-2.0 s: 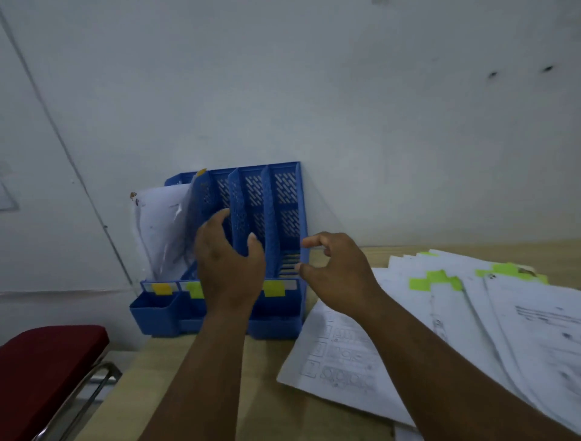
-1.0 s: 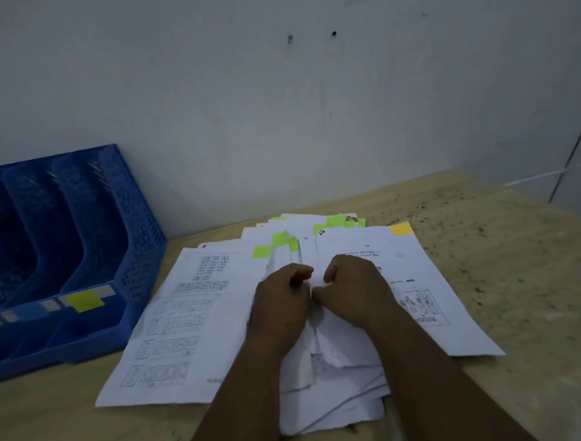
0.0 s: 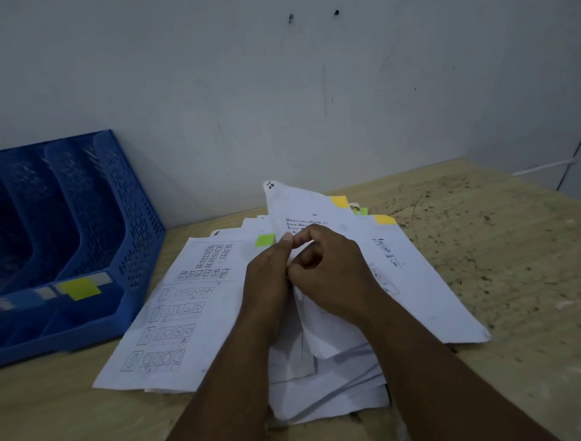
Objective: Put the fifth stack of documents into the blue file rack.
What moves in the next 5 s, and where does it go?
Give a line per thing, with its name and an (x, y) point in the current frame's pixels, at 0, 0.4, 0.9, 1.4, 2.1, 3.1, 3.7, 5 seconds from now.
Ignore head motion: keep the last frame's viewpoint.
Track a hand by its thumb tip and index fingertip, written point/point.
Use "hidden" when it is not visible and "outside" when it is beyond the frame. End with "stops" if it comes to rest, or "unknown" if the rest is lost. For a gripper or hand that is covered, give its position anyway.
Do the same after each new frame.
yellow-tabbed document with text and illustration: (336, 264) (312, 252) (312, 250) (270, 242) outside outside outside outside
left hand: (286, 234)/(309, 241) (262, 234)/(281, 239) (269, 229)/(275, 225) (229, 234)/(227, 227) outside outside outside (124, 243)/(118, 223)
right hand: (294, 266)/(292, 251) (311, 249)/(310, 235) (322, 237)/(334, 226) (291, 224)/(291, 207) (36, 237)/(42, 213) outside (17, 251)/(14, 236) (152, 248)/(152, 231)

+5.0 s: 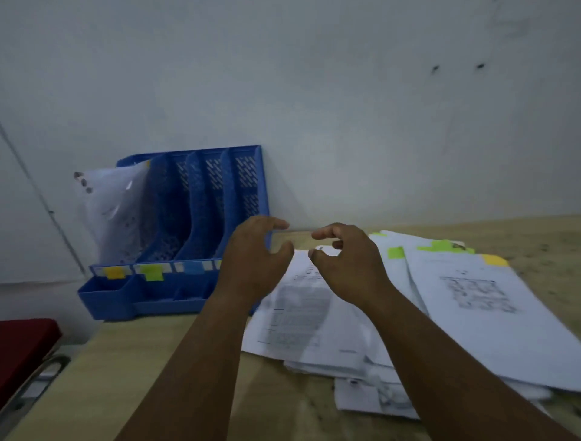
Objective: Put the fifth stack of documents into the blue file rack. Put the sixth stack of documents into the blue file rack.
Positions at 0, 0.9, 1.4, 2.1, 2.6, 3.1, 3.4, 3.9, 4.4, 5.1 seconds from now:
yellow-tabbed document with picture grid: (490, 314) (490, 314) (501, 322) (462, 304) (421, 271) (404, 265) (367, 256) (210, 192) (117, 172) (115, 174)
left hand: (290, 240)/(286, 224) (419, 305)/(426, 301) (425, 304)/(427, 307) (403, 282)/(410, 271) (378, 258)/(374, 251) (359, 249)/(359, 251) (338, 248)/(339, 238) (177, 200)/(174, 191) (81, 192)/(82, 175) (82, 180)/(87, 177)
right hand: (311, 249)/(312, 236) (427, 307)/(437, 300) (445, 313)/(460, 320) (425, 293)/(421, 300) (439, 276)/(451, 264) (449, 265)/(461, 254) (401, 254)/(412, 231) (276, 240)/(282, 214) (224, 235)/(227, 208) (208, 236)/(210, 212)

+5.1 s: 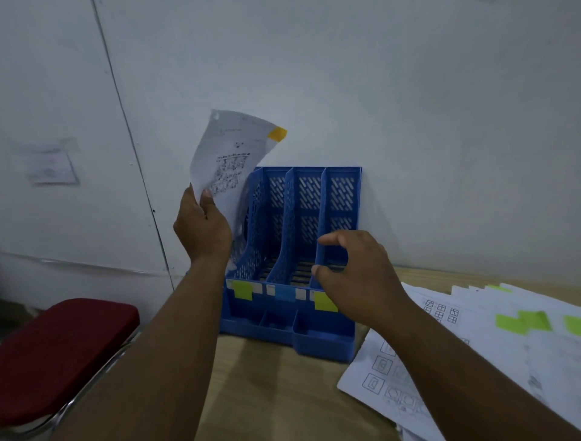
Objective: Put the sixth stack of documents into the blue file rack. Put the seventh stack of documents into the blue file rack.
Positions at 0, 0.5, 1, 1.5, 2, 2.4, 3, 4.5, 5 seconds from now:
yellow-tabbed document with picture grid: (227, 186) (238, 203) (235, 212) (226, 217) (216, 222) stops
green-tabbed document with rows of shapes: (422, 359) (422, 359) (422, 359) (422, 359) (422, 359) (422, 359) (488, 392) (313, 243) (242, 182)
left hand: (200, 190)/(203, 187) (224, 214)/(225, 211) (211, 238)/(214, 237) (227, 236)/(205, 248) (370, 279)/(355, 270) (477, 367)/(435, 320) (477, 368)/(399, 314) (281, 236)/(288, 238) (214, 194)/(214, 193)
right hand: (315, 266)/(319, 238) (321, 271)/(324, 247) (322, 273)/(326, 247) (330, 275)/(335, 249) (398, 304)/(406, 275) (519, 365)/(524, 333) (507, 393)/(517, 353) (382, 263)/(389, 243) (340, 257)/(343, 238)

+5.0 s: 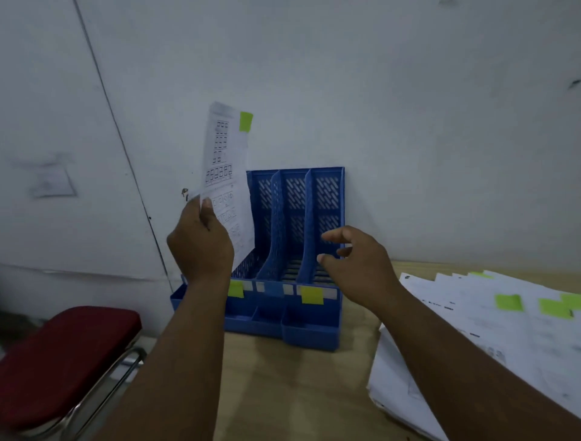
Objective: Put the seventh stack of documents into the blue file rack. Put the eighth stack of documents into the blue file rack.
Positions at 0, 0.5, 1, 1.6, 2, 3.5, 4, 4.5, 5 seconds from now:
green-tabbed document with rows of shapes: (227, 186) (248, 194) (258, 212) stops
green-tabbed document with cartoon figures: hidden hidden hidden (456, 362) (456, 362) (463, 329) (458, 300) (365, 223) (257, 197)
left hand: (201, 199)/(201, 198) (223, 204)/(226, 200) (244, 238)/(244, 251) (323, 260)/(297, 247) (469, 344)/(422, 288) (420, 328)/(419, 323) (438, 333)/(427, 313) (338, 243)/(345, 240) (236, 222)/(238, 219)
right hand: (320, 252)/(323, 234) (330, 254)/(331, 236) (339, 256)/(341, 237) (388, 284)/(393, 263) (491, 332)/(496, 305) (522, 342)/(535, 319) (509, 329)/(525, 309) (434, 287)/(447, 262) (374, 271)/(380, 245)

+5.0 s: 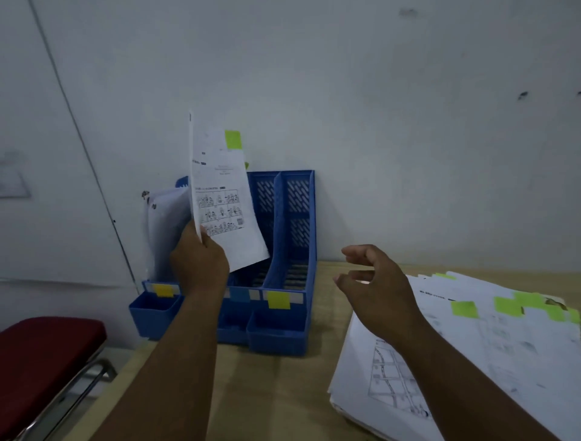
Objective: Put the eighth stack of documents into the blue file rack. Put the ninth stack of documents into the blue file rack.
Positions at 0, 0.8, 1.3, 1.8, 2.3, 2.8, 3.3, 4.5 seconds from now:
green-tabbed document with cartoon figures: (222, 200) (193, 201) (210, 205) (224, 222) (217, 226) stops
green-tabbed document with map: (409, 359) (409, 359) (409, 359) (409, 359) (409, 359) (409, 359) (410, 363) (417, 337)
left hand: (199, 226)/(203, 222) (176, 240)/(169, 220) (193, 224)/(199, 224) (217, 257)/(210, 254) (268, 254)/(240, 228) (406, 338)/(382, 313) (394, 353)/(367, 318) (379, 328)/(373, 332)
right hand: (337, 274)/(344, 248) (292, 264)/(298, 243) (294, 264)/(300, 243) (301, 264)/(308, 242) (336, 278)/(344, 256) (445, 345)/(454, 319) (451, 369)/(460, 333) (499, 317)/(493, 315)

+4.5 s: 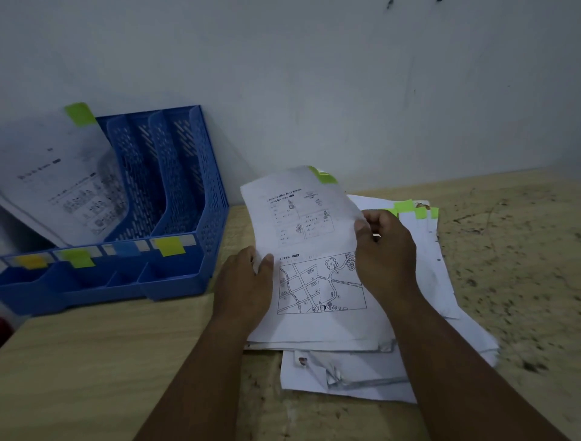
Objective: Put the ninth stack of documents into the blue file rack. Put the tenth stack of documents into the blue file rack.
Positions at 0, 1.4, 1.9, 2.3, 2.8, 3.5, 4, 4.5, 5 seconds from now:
green-tabbed document with map: (310, 255) (68, 158) (33, 155) (56, 157) (99, 161) (89, 193) stops
green-tabbed document with picture grid and table: hidden (308, 270) (308, 270) (308, 270) (308, 270) (308, 270) (308, 270) (309, 275) (299, 252)
left hand: (269, 251)/(267, 257) outside outside outside/(2, 164) (61, 179)/(76, 188) (127, 194)/(68, 178) (281, 265)/(259, 241) (273, 270)/(263, 246) (256, 255)/(254, 248)
right hand: (363, 220)/(358, 219) (204, 207)/(213, 187) (159, 208)/(169, 188) (164, 210)/(171, 190) (184, 203)/(189, 186) (259, 221)/(267, 204) (324, 262)/(333, 240) (326, 267)/(339, 239) (327, 262)/(343, 234)

